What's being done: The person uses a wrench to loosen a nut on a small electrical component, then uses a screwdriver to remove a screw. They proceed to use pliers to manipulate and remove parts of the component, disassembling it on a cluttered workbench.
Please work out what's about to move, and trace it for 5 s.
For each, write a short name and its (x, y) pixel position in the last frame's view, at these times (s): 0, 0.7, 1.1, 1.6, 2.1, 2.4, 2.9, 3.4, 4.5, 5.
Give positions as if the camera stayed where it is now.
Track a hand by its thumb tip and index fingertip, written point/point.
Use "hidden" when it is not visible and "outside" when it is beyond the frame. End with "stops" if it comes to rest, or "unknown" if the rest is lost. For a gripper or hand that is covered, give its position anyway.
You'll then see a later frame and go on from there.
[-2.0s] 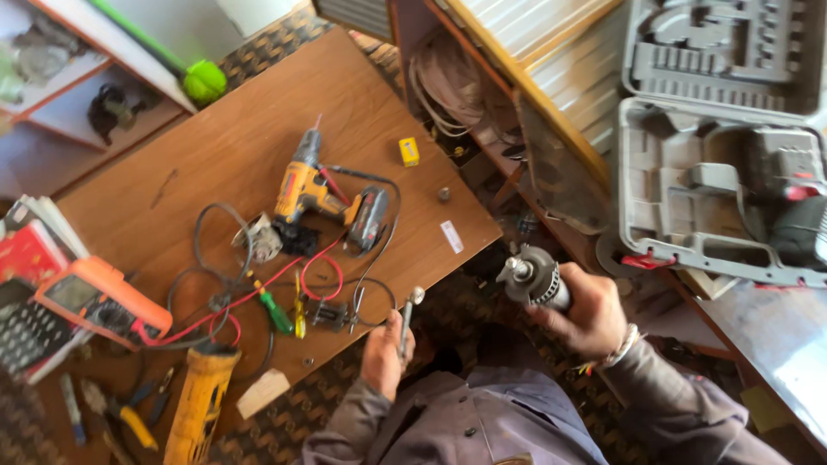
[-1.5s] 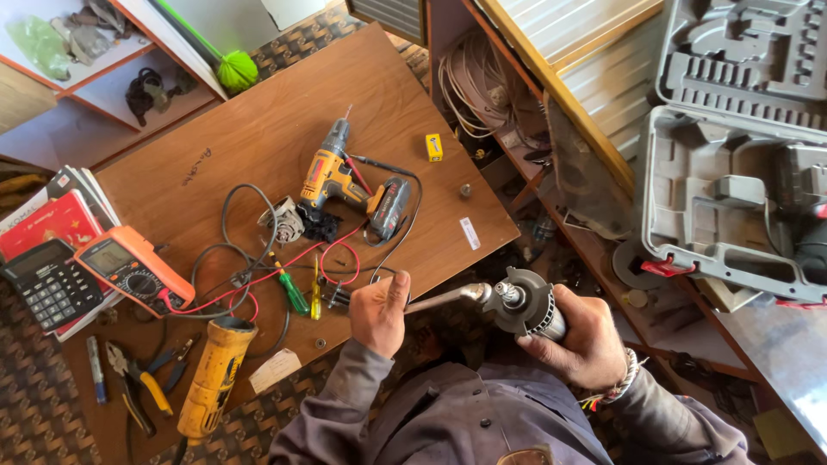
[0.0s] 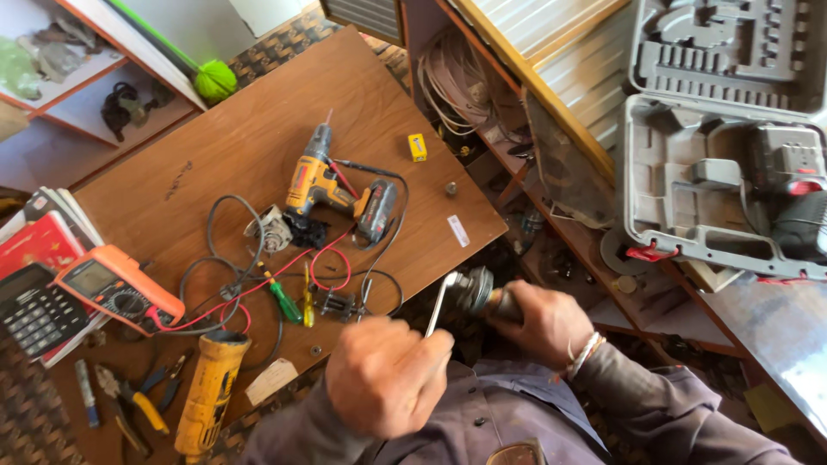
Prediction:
silver offset ring wrench: (435, 314) (428, 280) (428, 269) (410, 230) (424, 189) (365, 231) (295, 278) (313, 306) (296, 310) (296, 310)
motor armature with fan and bearing plate: (481, 293) (505, 257) (494, 233) (482, 206) (456, 233) (441, 249) (431, 240) (352, 309) (303, 297) (236, 332)
small metal nut: hidden hidden hidden hidden hidden hidden (402, 218) (310, 286) hidden hidden
small metal pinion gear: hidden hidden hidden hidden hidden hidden (419, 229) (345, 291) hidden hidden
left hand: (445, 360)/(444, 337) (385, 323)/(384, 314) (495, 220)/(468, 201) (384, 207)/(376, 213) (450, 161)/(439, 165) (360, 219)/(373, 218) (290, 269)/(315, 268) (313, 334)/(308, 333) (313, 320)/(288, 298) (232, 360)/(236, 338)
right hand: (495, 322)/(505, 296) (498, 289)/(507, 278) (422, 319)/(419, 298) (491, 237)/(475, 226) (417, 261)/(421, 249) (448, 259)/(444, 258) (454, 266)/(439, 274) (355, 346)/(357, 342) (340, 263)/(344, 259) (267, 312)/(252, 299)

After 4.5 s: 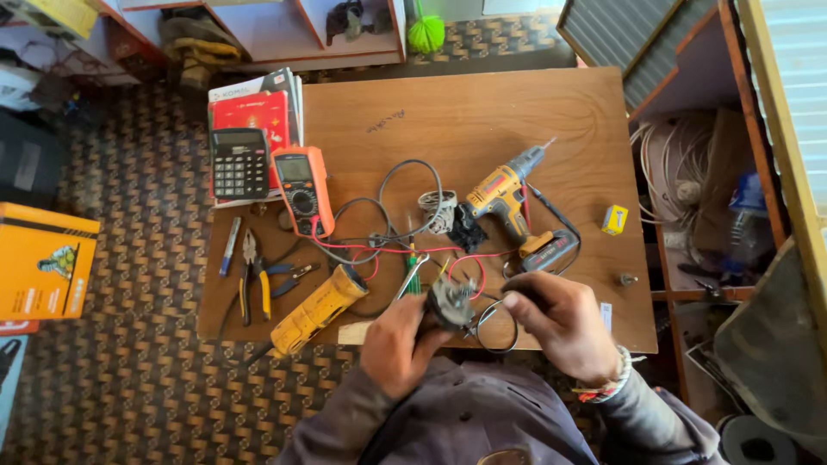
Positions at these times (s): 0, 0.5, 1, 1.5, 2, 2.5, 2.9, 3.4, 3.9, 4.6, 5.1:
motor armature with fan and bearing plate: (448, 305) (391, 310) (358, 312) (381, 318) (392, 334) (408, 357) (405, 351) (410, 388) (334, 323) (299, 318) (186, 347)
small metal pinion gear: hidden hidden (381, 303) (403, 308) hidden hidden hidden hidden (347, 307) (308, 301) (189, 328)
left hand: (447, 331)/(435, 298) (380, 334)/(384, 311) (340, 322)/(345, 330) (366, 330)/(369, 330) (380, 350)/(382, 342) (388, 375)/(397, 348) (388, 374)/(390, 347) (384, 407)/(394, 379) (312, 341)/(341, 331) (280, 340)/(307, 332) (184, 368)/(203, 359)
right hand: (503, 302)/(503, 295) (425, 310)/(421, 293) (483, 303)/(490, 291) (501, 292)/(512, 278) (418, 341)/(409, 320) (445, 371)/(439, 342) (438, 375)/(430, 345) (438, 411)/(450, 400) (412, 336)/(417, 309) (375, 332)/(382, 313) (267, 287)/(288, 257)

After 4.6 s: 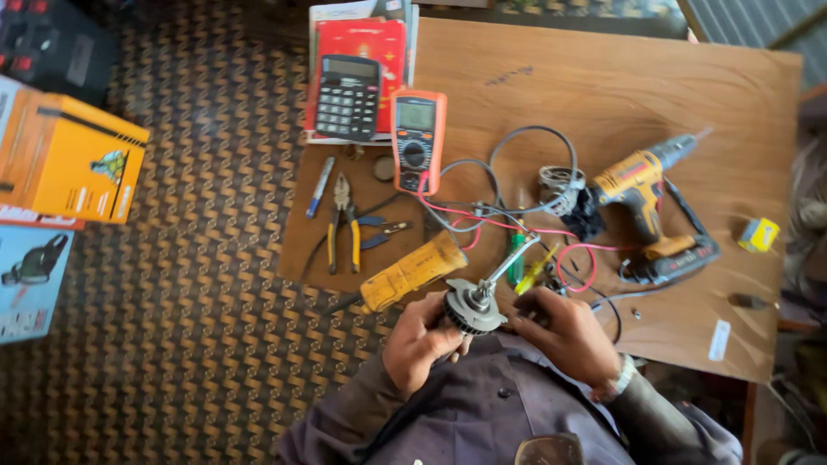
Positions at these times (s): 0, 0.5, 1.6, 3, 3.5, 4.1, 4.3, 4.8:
motor armature with fan and bearing plate: (470, 309) (320, 310) (409, 258) (529, 294) (494, 307) (484, 286) (493, 295) (505, 299)
yellow and black handled pliers: (342, 217) (342, 217) (529, 320) (584, 339) (584, 339) (666, 324) (675, 320) (703, 335)
small metal pinion gear: (482, 292) (361, 293) (452, 228) hidden hidden hidden hidden hidden
left hand: (455, 331)/(472, 324) (323, 334)/(336, 325) (405, 288)/(411, 267) (511, 314)/(502, 292) (472, 302)/(487, 321) (474, 318)/(478, 312) (484, 327)/(486, 319) (499, 330)/(503, 317)
right hand: (516, 325)/(520, 305) (358, 244)/(381, 215) (508, 362)/(501, 348) (580, 400)/(588, 388) (580, 404)/(582, 389) (646, 352)/(661, 344) (647, 346)/(672, 338) (661, 357)/(688, 355)

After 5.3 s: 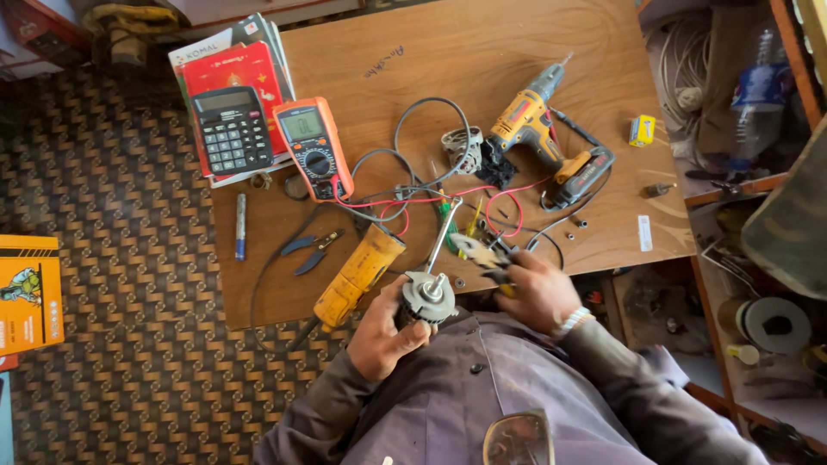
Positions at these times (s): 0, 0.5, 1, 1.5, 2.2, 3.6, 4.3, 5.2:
motor armature with fan and bearing plate: (426, 300) (378, 326) (422, 332) (463, 332) (469, 331) (452, 313) (391, 301) (354, 290)
yellow and black handled pliers: (491, 262) (415, 242) stops
green-handled screwdriver: (446, 213) (446, 213) (446, 213) (446, 213) (446, 213) (446, 213) (446, 213) (474, 222)
left hand: (429, 326)/(437, 282) (369, 357)/(388, 298) (417, 361)/(434, 319) (454, 364)/(464, 337) (466, 366)/(460, 337) (458, 338)/(465, 298) (377, 318)/(398, 269) (327, 308)/(364, 257)
right hand: (501, 294)/(514, 283) (422, 263)/(425, 240) (441, 375)/(403, 306) (478, 373)/(447, 299) (489, 370)/(451, 302) (468, 370)/(439, 288) (476, 243)/(475, 231) (476, 238)/(488, 225)

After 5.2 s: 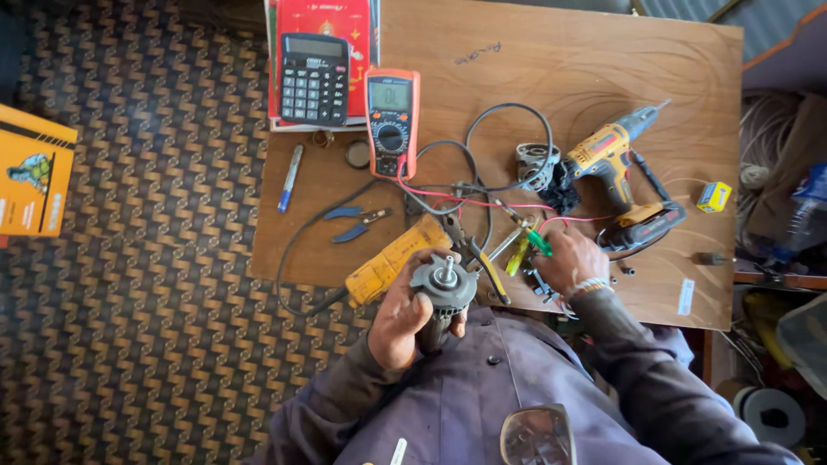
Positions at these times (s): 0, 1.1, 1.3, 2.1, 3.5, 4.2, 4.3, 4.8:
motor armature with fan and bearing plate: (443, 288) (502, 288) (492, 284) (474, 275) (480, 266) (491, 277) (489, 276) (478, 264)
green-handled screwdriver: (534, 238) (669, 351) (649, 345) (618, 327) (626, 304) (615, 311) (614, 315) (593, 313)
left hand: (422, 302)/(452, 255) (511, 327)/(510, 250) (515, 321)/(500, 254) (496, 289)/(484, 261) (489, 287)/(471, 234) (488, 300)/(481, 245) (489, 298)/(478, 242) (484, 282)/(467, 228)
right hand: (533, 255)/(548, 244) (664, 378)/(646, 328) (646, 374)/(634, 327) (603, 357)/(598, 316) (605, 336)/(598, 299) (608, 350)/(595, 312) (606, 354)/(595, 314) (577, 348)/(574, 306)

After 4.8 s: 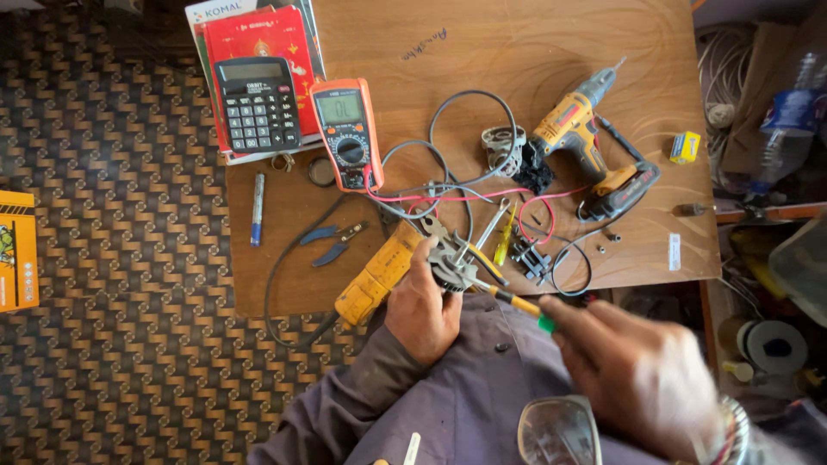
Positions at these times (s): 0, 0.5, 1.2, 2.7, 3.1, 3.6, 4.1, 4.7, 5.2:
motor armature with fan and bearing plate: (451, 266) (438, 274) (457, 313) (471, 288) (469, 279) (452, 256) (443, 272) (454, 295) (464, 291)
green-handled screwdriver: (545, 318) (595, 294) (600, 325) (665, 299) (604, 320) (552, 315) (593, 294) (591, 299) (616, 319)
left hand: (460, 283)/(433, 232) (467, 297)/(456, 255) (472, 364)/(488, 318) (497, 318)/(490, 284) (488, 295)/(466, 255) (466, 272)/(442, 234) (451, 308)/(470, 247) (434, 308)/(480, 277) (465, 313)/(478, 269)
right hand: (556, 338)/(547, 296) (612, 320)/(599, 276) (641, 350)/(597, 309) (687, 322)/(662, 277) (635, 348)/(608, 301) (574, 347)/(556, 304) (623, 323)/(603, 280) (622, 321)/(587, 288) (656, 345)/(622, 301)

